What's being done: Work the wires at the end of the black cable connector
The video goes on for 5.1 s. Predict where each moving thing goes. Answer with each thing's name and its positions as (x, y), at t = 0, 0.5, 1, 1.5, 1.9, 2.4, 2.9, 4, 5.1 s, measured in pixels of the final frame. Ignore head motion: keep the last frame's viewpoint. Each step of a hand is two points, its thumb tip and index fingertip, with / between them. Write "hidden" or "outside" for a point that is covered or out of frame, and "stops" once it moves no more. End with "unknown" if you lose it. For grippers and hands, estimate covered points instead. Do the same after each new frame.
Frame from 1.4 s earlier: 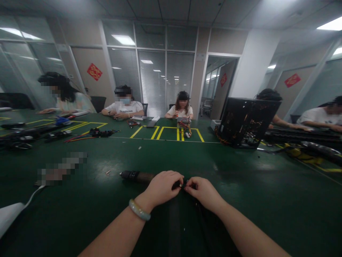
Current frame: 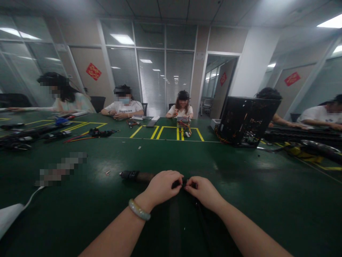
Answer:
black corded electric screwdriver: (153, 178) (153, 179) (153, 178) (153, 178) (152, 179) (149, 189) (145, 221) stops
left hand: (180, 186)/(181, 185) (180, 186)/(181, 184) (179, 187)/(182, 184) (180, 187)/(182, 186) (178, 190)/(183, 184) (181, 197)/(185, 192) (189, 231)/(193, 224) (193, 237)/(194, 230) (189, 234)/(194, 230)
right hand: (187, 189)/(187, 190) (187, 188)/(187, 190) (187, 188)/(187, 190) (187, 188)/(187, 190) (187, 188)/(188, 189) (190, 195)/(190, 196) (198, 223)/(199, 224) (198, 228)/(201, 228) (196, 228)/(200, 229)

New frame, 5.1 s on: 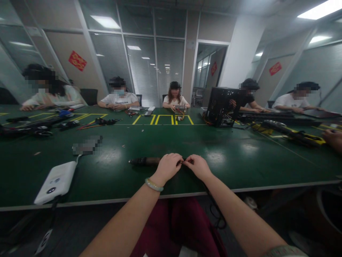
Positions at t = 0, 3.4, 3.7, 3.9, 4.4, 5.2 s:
black corded electric screwdriver: (157, 161) hidden (238, 159) (201, 159) (164, 161) (156, 150)
left hand: (180, 164)/(183, 162) (185, 171)/(190, 168) (184, 173)/(190, 163) (182, 171)/(188, 153) (179, 169)/(181, 158) (171, 154)/(175, 146)

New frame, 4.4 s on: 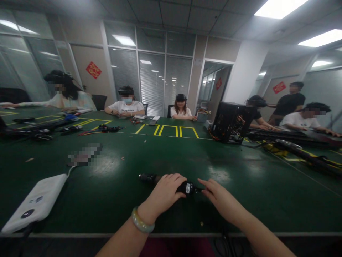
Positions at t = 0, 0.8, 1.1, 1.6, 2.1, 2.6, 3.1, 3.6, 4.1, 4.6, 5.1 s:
black corded electric screwdriver: (167, 183) (159, 169) (155, 169) (150, 168) (151, 168) (157, 165) (155, 162) (156, 165) stops
left hand: (185, 197)/(187, 183) (176, 175)/(180, 165) (171, 173)/(177, 164) (169, 172)/(172, 162) (171, 172)/(176, 165) (180, 167)/(180, 163) (176, 166)/(177, 160) (176, 170)/(179, 165) (179, 168)/(182, 167) stops
right hand: (205, 190)/(199, 180) (211, 223)/(203, 198) (200, 192)/(196, 187) (183, 182)/(184, 184) (187, 161)/(186, 162) (185, 166)/(186, 166) (185, 164)/(185, 163) (185, 176)/(184, 175) (188, 175)/(188, 174) (188, 177)/(188, 180) (188, 170)/(189, 171)

